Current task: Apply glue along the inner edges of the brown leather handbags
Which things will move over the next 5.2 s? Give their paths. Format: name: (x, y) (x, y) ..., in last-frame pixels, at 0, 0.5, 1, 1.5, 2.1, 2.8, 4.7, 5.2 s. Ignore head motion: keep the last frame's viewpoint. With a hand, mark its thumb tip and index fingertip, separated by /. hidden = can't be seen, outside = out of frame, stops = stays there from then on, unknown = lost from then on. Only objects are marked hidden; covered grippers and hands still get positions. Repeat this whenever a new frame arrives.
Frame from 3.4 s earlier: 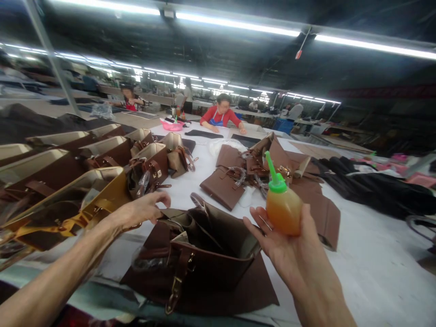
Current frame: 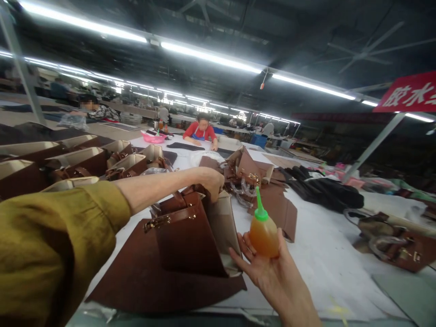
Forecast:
brown leather handbag: (194, 236) (205, 263) (187, 268) (183, 276) (182, 276) (181, 276) (176, 270) (177, 267)
glue squeeze bottle with green nozzle: (264, 234) (281, 275) (306, 267) (296, 261) (292, 258) (286, 263) (273, 314) (270, 322)
left hand: (211, 203)/(212, 198) (230, 234)/(231, 228) (221, 238)/(224, 231) (216, 249)/(220, 244) unknown
right hand: (274, 229)/(256, 231) (293, 268)/(270, 267) (311, 270)/(306, 256) (299, 264)/(302, 246) (294, 265)/(300, 244) (288, 266)/(291, 249) (272, 317)/(279, 294) (269, 325)/(274, 302)

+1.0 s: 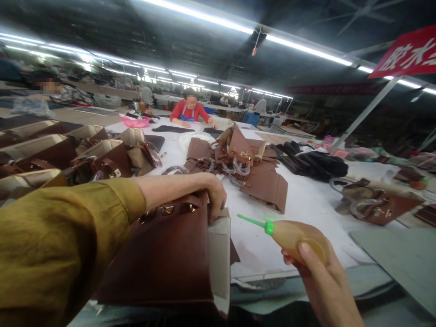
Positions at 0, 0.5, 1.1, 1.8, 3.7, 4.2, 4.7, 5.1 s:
brown leather handbag: (174, 254) (169, 263) (168, 263) (168, 263) (162, 258) (163, 255) (173, 252) (181, 250)
glue squeeze bottle with green nozzle: (297, 240) (287, 236) (283, 234) (277, 239) (263, 286) (260, 293) (256, 256) (257, 253)
left hand: (210, 221)/(213, 212) (204, 232)/(208, 226) unknown
right hand: (302, 244)/(297, 229) (290, 240)/(293, 220) (286, 242)/(292, 219) (279, 243)/(283, 224) (261, 291)/(269, 266) (259, 297)/(264, 273) (258, 255)/(259, 247) (255, 254)/(264, 245)

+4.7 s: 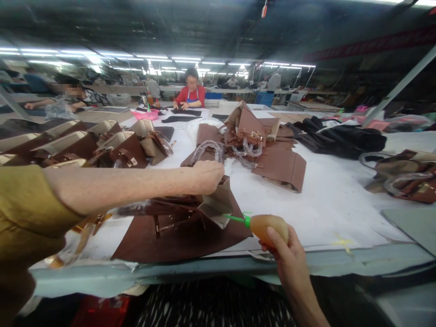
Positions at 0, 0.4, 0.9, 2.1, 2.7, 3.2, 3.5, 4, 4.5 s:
brown leather handbag: (185, 225) (192, 223) (197, 233) (200, 228) (200, 231) (198, 232) (197, 234) stops
glue squeeze bottle with green nozzle: (268, 230) (269, 228) (265, 227) (264, 237) (264, 242) (262, 246) (260, 251) (255, 260) (254, 264)
right hand: (270, 229)/(271, 223) (267, 228)/(278, 221) (264, 228)/(272, 221) (264, 233)/(266, 232) (265, 236)/(266, 239) (263, 240)/(263, 240) (260, 245)/(260, 243) (255, 255)/(253, 250) (255, 261)/(253, 255)

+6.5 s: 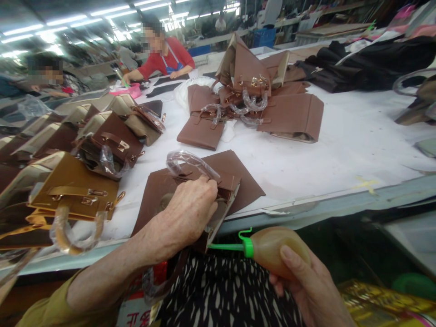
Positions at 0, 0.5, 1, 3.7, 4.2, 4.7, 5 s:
brown leather handbag: (200, 209) (200, 208) (199, 206) (168, 149) (189, 199) (186, 203) (169, 192)
glue squeeze bottle with green nozzle: (279, 253) (273, 247) (280, 253) outside (405, 176) (200, 96) (207, 118)
left hand: (209, 197)/(211, 199) (210, 197)/(211, 199) (211, 200)/(212, 202) (157, 118)/(171, 125) (230, 232)/(234, 215) (215, 229)/(222, 222) (149, 245)/(167, 239)
right hand: (282, 245)/(272, 243) (273, 242)/(267, 238) (280, 250)/(286, 233) outside outside/(374, 161) (224, 67)/(191, 93) (226, 85)/(198, 111)

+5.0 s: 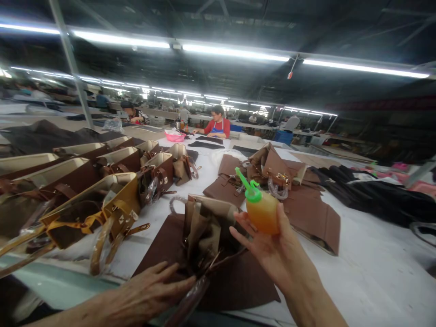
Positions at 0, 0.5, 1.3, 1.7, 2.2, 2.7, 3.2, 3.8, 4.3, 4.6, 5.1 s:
brown leather handbag: (211, 250) (206, 252) (201, 253) (192, 252) (195, 247) (188, 257) (200, 255) (197, 253) (205, 254) (223, 259) (207, 276)
glue squeeze bottle with green nozzle: (262, 211) (264, 211) (259, 219) (244, 204) (241, 198) (241, 202) (241, 202) (243, 204) (284, 216) (358, 256) (378, 290)
left hand: (158, 301)/(176, 304) (203, 248)/(231, 239) (189, 251)/(206, 253) (183, 263)/(210, 263) (174, 246)/(174, 245) (176, 209)/(168, 229) (194, 219)/(187, 196) (195, 212)/(198, 208) (204, 198)/(209, 199) (227, 200)/(233, 202) (235, 228)/(241, 235)
right hand: (281, 202)/(256, 202) (281, 204)/(258, 203) (273, 207)/(252, 207) (254, 194)/(240, 195) (247, 188)/(238, 188) (247, 191)/(237, 192) (248, 193)/(238, 195) (252, 193)/(240, 195) (299, 203)/(272, 202) (365, 247)/(346, 234) (381, 296)/(373, 269)

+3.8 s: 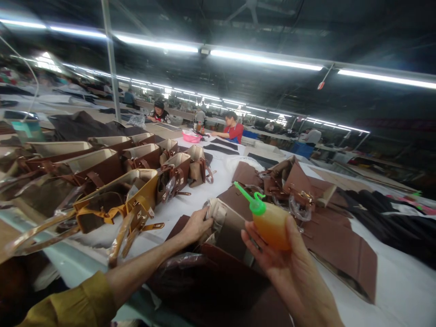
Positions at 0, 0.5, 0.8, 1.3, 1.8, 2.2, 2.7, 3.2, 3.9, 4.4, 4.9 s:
brown leather handbag: (215, 268) (222, 271) (245, 284) (226, 299) (223, 293) (223, 293) (225, 293) (226, 302) (223, 304) (222, 305) hidden
glue squeeze bottle with green nozzle: (272, 225) (329, 252) outside outside outside outside outside outside outside outside outside
left hand: (211, 220)/(214, 217) (225, 209)/(229, 210) (252, 217)/(258, 220) (259, 250)/(264, 258) (255, 252)/(263, 260) (255, 252)/(262, 262) (257, 255)/(264, 266) (255, 254)/(262, 264) (255, 253)/(260, 264) (255, 257)/(258, 265) unknown
right hand: (287, 216)/(269, 214) (355, 241)/(310, 230) outside/(419, 295) outside outside/(407, 314) outside/(408, 317) outside/(412, 321) outside outside outside outside

